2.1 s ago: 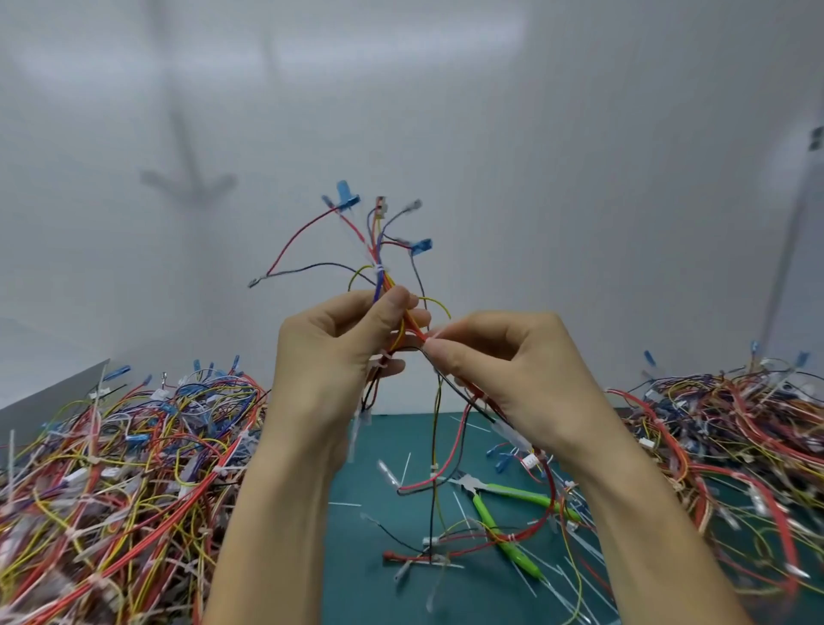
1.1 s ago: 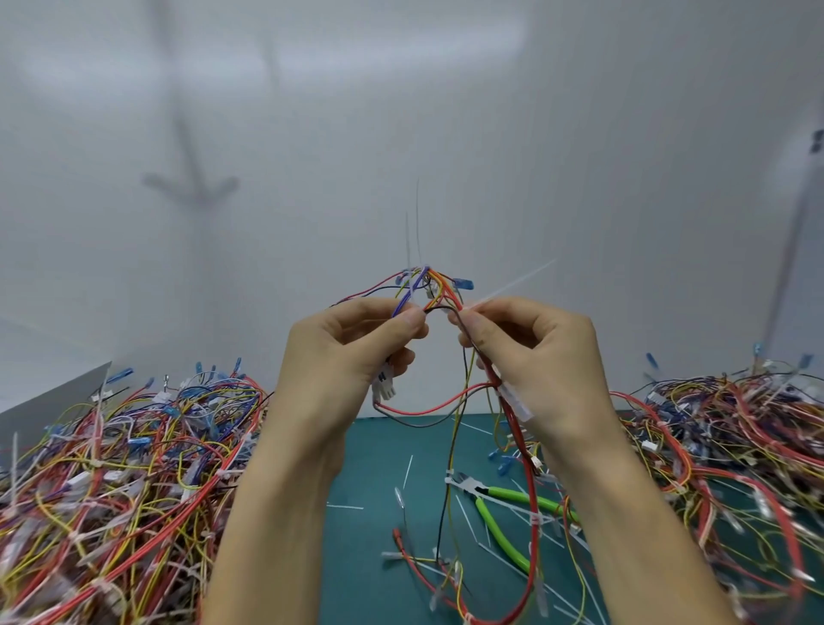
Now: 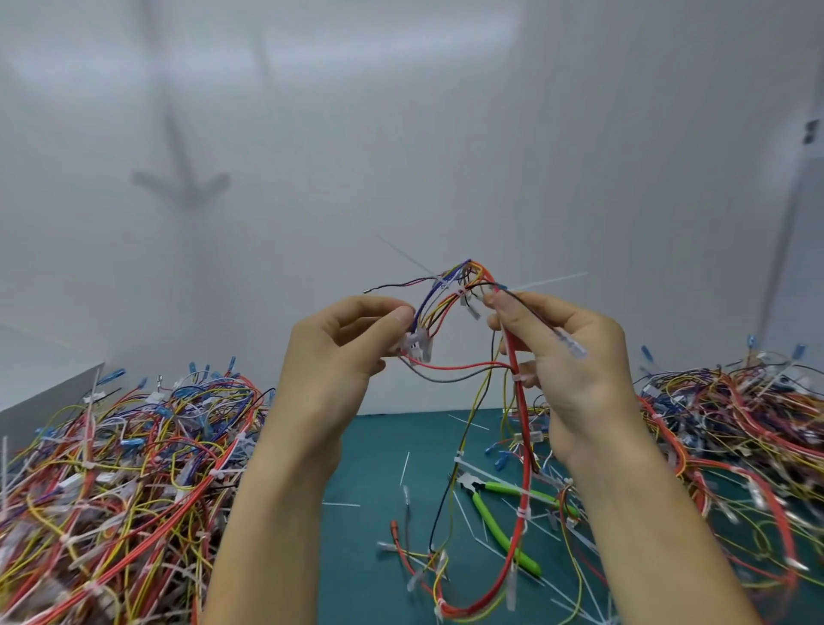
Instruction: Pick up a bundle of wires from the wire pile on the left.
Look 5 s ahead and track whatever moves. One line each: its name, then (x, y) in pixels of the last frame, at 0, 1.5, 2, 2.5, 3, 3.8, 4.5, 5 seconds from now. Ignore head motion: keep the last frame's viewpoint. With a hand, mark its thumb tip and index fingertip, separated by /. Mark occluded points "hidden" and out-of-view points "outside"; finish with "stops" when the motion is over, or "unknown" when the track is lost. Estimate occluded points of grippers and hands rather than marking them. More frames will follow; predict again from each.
multicolored wire harness: (489, 303) (465, 338) (407, 327) (422, 334) (400, 321) (352, 323) (410, 337) (439, 336)
left hand: (406, 314)/(414, 315) (469, 335)/(479, 324) (406, 315)/(425, 300) (415, 318)/(435, 299) (395, 305)/(416, 301) (345, 303)/(366, 300) (403, 326)/(427, 324) (432, 319)/(450, 298)
right hand: (493, 293)/(491, 298) (525, 293)/(510, 286) (513, 272)/(429, 336) (432, 331)/(420, 333) (402, 406)/(397, 407) (462, 344)/(460, 350) (442, 322)/(433, 334) (428, 348)/(427, 328)

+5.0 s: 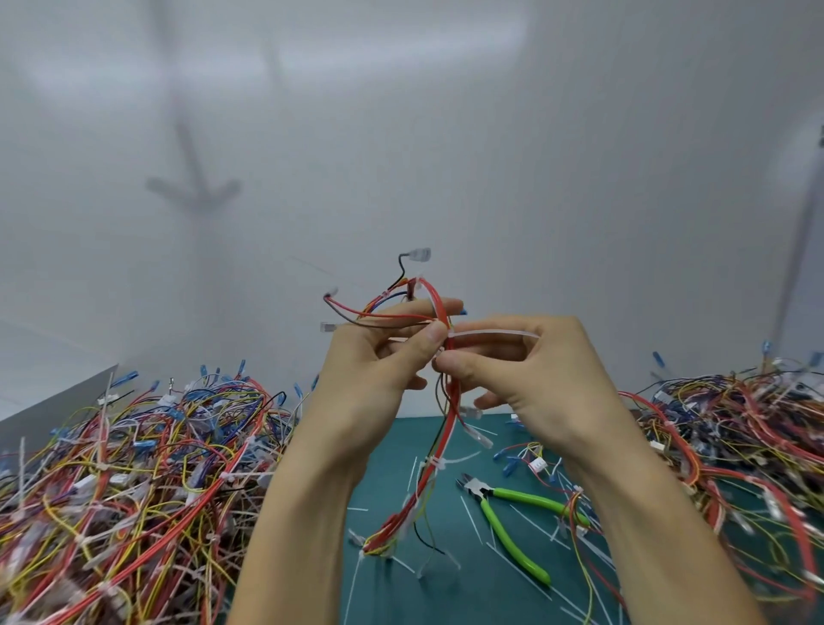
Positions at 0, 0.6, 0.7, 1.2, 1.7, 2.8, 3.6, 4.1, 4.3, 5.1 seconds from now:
multicolored wire harness: (448, 341) (501, 326) (504, 326) (521, 317) (530, 311) (441, 359) (478, 338) (471, 325) (474, 339) (518, 341)
left hand: (441, 325)/(459, 303) (465, 414)/(461, 414) (463, 407)/(463, 410) (451, 427)/(442, 413) (407, 404)/(409, 418) (387, 317)/(425, 340) (480, 401)/(488, 375) (453, 384)/(493, 385) (482, 388)/(495, 374) (425, 494)/(431, 473)
right hand: (437, 354)/(436, 334) (498, 307)/(506, 297) (501, 305)/(510, 294) (520, 292)/(533, 279) (538, 286)/(549, 277) (444, 380)/(440, 355) (483, 298)/(457, 330) (450, 329)/(454, 324) (469, 316)/(465, 316) (529, 285)/(516, 296)

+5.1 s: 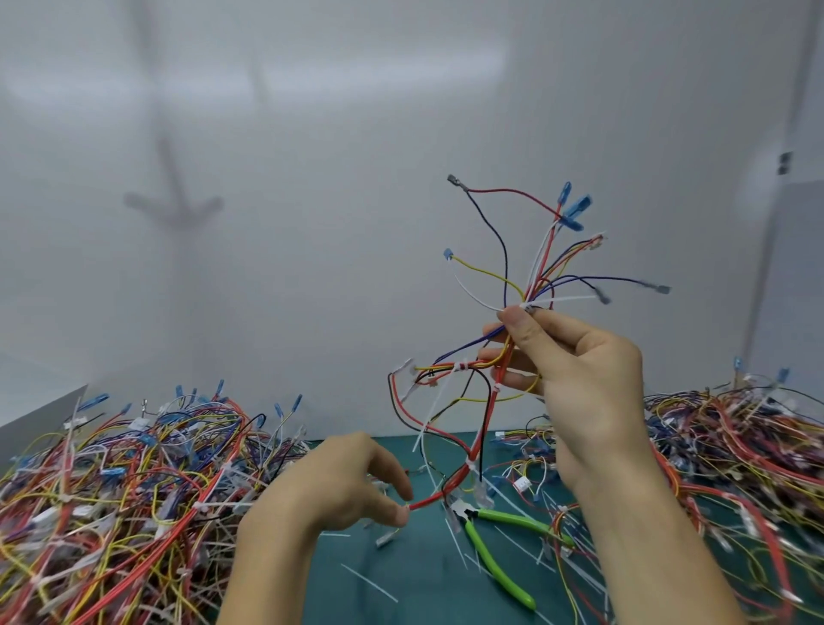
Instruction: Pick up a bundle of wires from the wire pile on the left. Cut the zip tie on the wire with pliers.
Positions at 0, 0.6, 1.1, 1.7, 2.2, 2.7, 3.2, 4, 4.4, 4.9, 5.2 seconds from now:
multicolored wire harness: (500, 363) (508, 351) (492, 343) (493, 339) (497, 372) (438, 390) (408, 403) (380, 406) (390, 401) (389, 396) (392, 393)
green-handled cutting pliers: (492, 533) (492, 533) (492, 533) (492, 533) (492, 533) (492, 533) (492, 533) (481, 524) (458, 375) (418, 382) (417, 364)
left hand: (408, 519)/(414, 496) (342, 393)/(351, 403) (331, 356)/(351, 358) (335, 352)/(355, 354) (351, 398)/(380, 379) (430, 358)/(431, 350) (403, 360)/(404, 367) (357, 346)/(382, 347) (370, 345)/(381, 345) (374, 340)/(382, 337) (374, 332)/(380, 326)
right hand: (510, 308)/(497, 318) (542, 306)/(526, 315) (555, 310)/(529, 311) (551, 309)/(536, 316) (517, 315)/(503, 323) (432, 354)/(416, 363) (447, 396)/(445, 420) (464, 516)/(485, 507) (459, 376)/(461, 407) (426, 386)/(441, 412) (425, 369)/(440, 401)

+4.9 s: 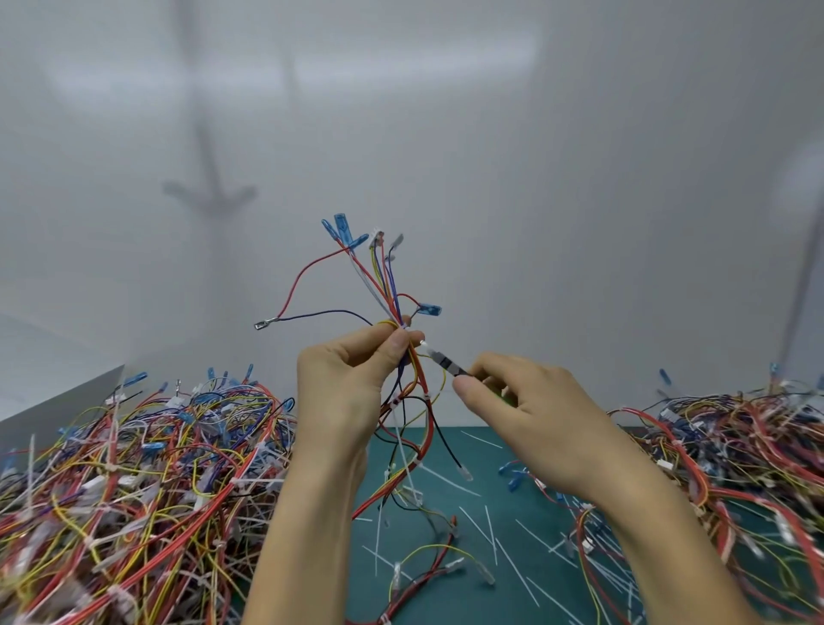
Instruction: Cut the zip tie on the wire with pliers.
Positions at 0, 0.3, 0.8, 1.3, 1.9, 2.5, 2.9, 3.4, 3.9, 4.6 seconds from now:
green-handled cutting pliers: (456, 370) (456, 351) (449, 351) (448, 348) (454, 351) stops
left hand: (408, 329)/(416, 326) (408, 320)/(416, 314) (410, 318)/(414, 310) (414, 319)/(420, 309) (421, 322)/(426, 308) (425, 313)/(428, 304) (424, 318)/(431, 308) (426, 319)/(428, 302) stops
right hand: (460, 375)/(472, 402) (460, 358)/(472, 391) stops

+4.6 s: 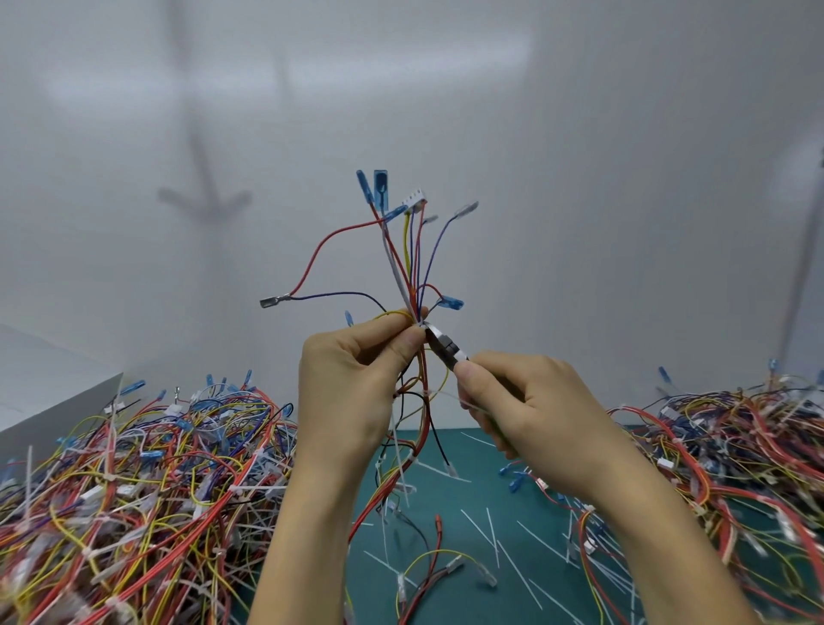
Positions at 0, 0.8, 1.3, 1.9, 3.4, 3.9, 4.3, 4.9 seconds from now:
multicolored wire harness: (422, 384) (408, 386) (393, 372) (380, 360) (382, 359) stops
green-handled cutting pliers: (455, 354) (496, 337) (456, 360) (431, 385) (437, 384) (439, 384) (439, 384) (433, 382)
left hand: (422, 328)/(419, 303) (378, 334)/(385, 319) (350, 334)/(342, 313) (348, 328)/(339, 308) (363, 328)/(356, 308) (365, 330)/(356, 308) (365, 330)/(355, 307) (362, 326)/(348, 304)
right hand: (457, 360)/(473, 414) (492, 322)/(485, 374) (468, 367)/(468, 393) (425, 400)/(434, 384) (422, 395)/(426, 386) (423, 399)/(433, 390) (423, 398)/(431, 393) (430, 388)/(444, 409)

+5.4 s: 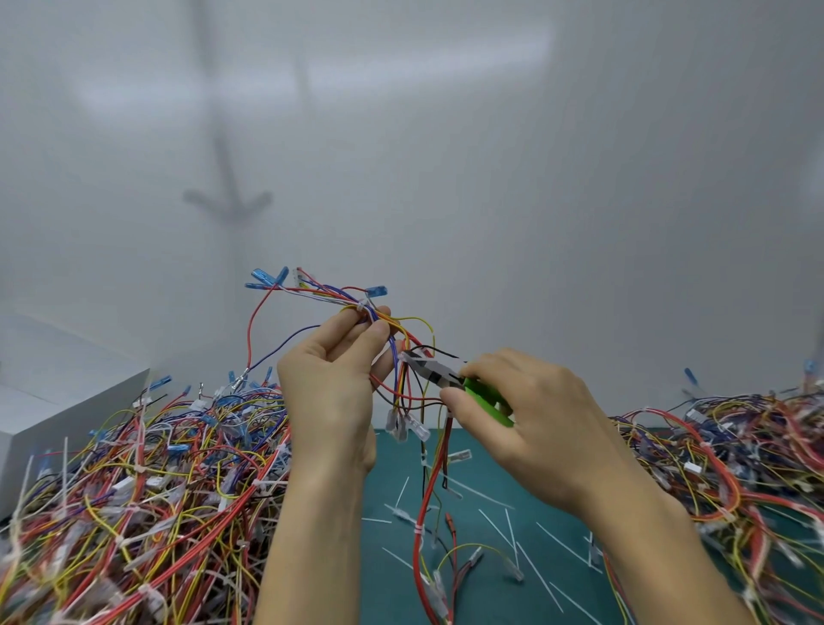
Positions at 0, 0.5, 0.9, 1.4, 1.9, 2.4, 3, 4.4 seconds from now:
multicolored wire harness: (406, 354) (407, 355) (407, 351) (431, 353) (439, 357) (438, 358) (435, 372) (437, 364)
green-handled cutting pliers: (460, 383) (460, 382) (445, 374) (462, 356) (461, 353) (459, 354) (486, 342) (467, 370)
left hand: (382, 324)/(366, 304) (385, 324)/(370, 302) (384, 321)/(370, 298) (422, 323)/(365, 287) (437, 333)/(381, 288) (434, 342)/(383, 289) (419, 324)/(376, 296) (439, 350)/(400, 290)
right hand: (449, 390)/(452, 396) (446, 387)/(456, 402) (446, 383)/(468, 428) (461, 360)/(485, 410) (465, 362)/(484, 410) (466, 353)/(475, 413) (493, 347)/(498, 385) (473, 372)/(484, 405)

